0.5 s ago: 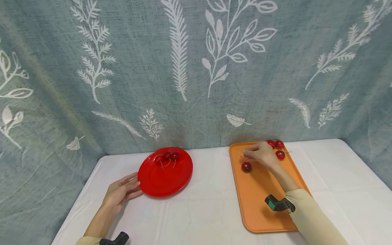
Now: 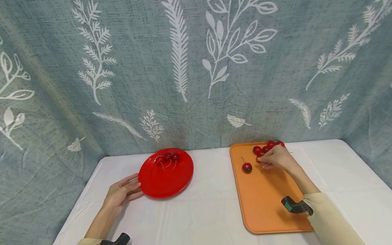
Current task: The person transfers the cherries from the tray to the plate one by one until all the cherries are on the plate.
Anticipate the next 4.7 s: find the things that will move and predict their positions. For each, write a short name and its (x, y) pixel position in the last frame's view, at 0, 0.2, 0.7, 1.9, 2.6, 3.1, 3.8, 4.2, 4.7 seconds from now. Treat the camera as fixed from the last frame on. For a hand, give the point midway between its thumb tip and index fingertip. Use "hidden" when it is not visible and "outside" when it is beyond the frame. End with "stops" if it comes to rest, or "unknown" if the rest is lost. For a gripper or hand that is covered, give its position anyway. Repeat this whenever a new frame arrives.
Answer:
bright red cherry: (259, 159) (259, 159) (261, 158) (248, 144) (218, 148) (199, 153) (183, 157) (178, 158) (178, 158)
right hand: (249, 160) (252, 165) (251, 167) (240, 152) (213, 156) (194, 161) (178, 163) (173, 165) (173, 164)

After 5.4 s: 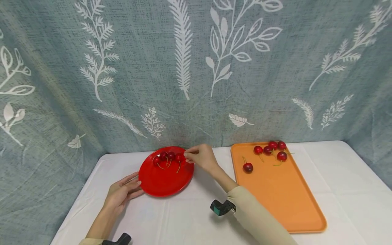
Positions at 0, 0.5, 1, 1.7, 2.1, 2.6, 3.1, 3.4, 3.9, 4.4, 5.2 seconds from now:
dark red cherry: (248, 167) (248, 167) (248, 167) (248, 167) (249, 167) (242, 156) (231, 145) (221, 148) (199, 153) (190, 159) (185, 160)
right hand: (178, 153) (194, 144) (220, 144) (237, 156) (236, 158) (236, 155) (225, 152) (214, 153) (195, 161) (185, 164) (178, 165)

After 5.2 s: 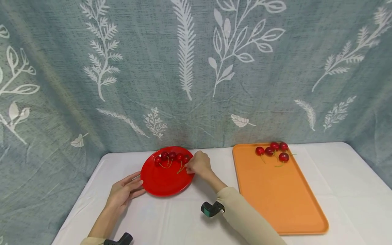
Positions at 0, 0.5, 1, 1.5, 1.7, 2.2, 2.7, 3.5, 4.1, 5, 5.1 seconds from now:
red cherry: (260, 151) (260, 151) (260, 151) (260, 151) (260, 151) (260, 151) (260, 151) (257, 151) (246, 145) (213, 147) (207, 149)
right hand: (179, 165) (179, 166) (185, 155) (208, 151) (220, 149) (244, 150) (251, 154) (251, 156) (242, 151) (210, 154) (204, 155)

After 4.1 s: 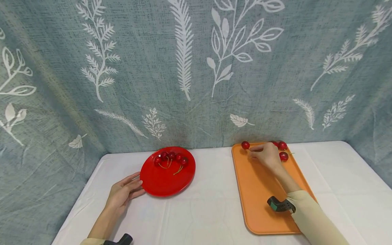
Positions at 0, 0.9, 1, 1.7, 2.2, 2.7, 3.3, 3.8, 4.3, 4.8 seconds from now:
red cherry: (245, 145) (213, 147) (206, 149) (180, 160) (177, 164) (176, 165) (171, 168) stops
right hand: (241, 150) (209, 154) (203, 155) (178, 166) (174, 167) (173, 167) (181, 162) (204, 155) (227, 150) (258, 149)

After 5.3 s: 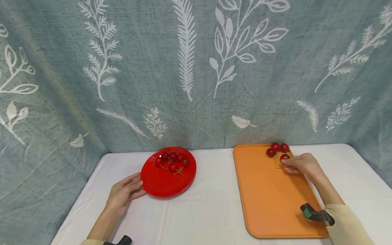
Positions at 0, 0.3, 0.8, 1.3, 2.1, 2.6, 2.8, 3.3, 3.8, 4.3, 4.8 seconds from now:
red cherry: (285, 158) (285, 157) (283, 157) (272, 155) (246, 148) (226, 153) (216, 154) (194, 158) (179, 165) stops
right hand: (272, 161) (273, 165) (273, 163) (264, 159) (241, 154) (221, 158) (212, 160) (190, 164) (178, 166) (175, 166) (175, 166)

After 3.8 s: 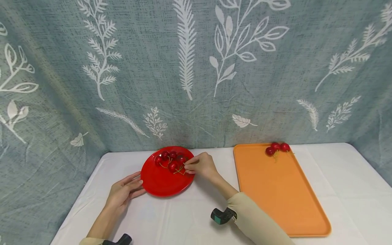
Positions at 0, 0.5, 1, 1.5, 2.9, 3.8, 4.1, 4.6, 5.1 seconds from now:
right hand: (178, 165) (175, 166) (175, 165) (178, 161) (236, 144) (266, 154) (266, 158) (263, 161) (262, 160)

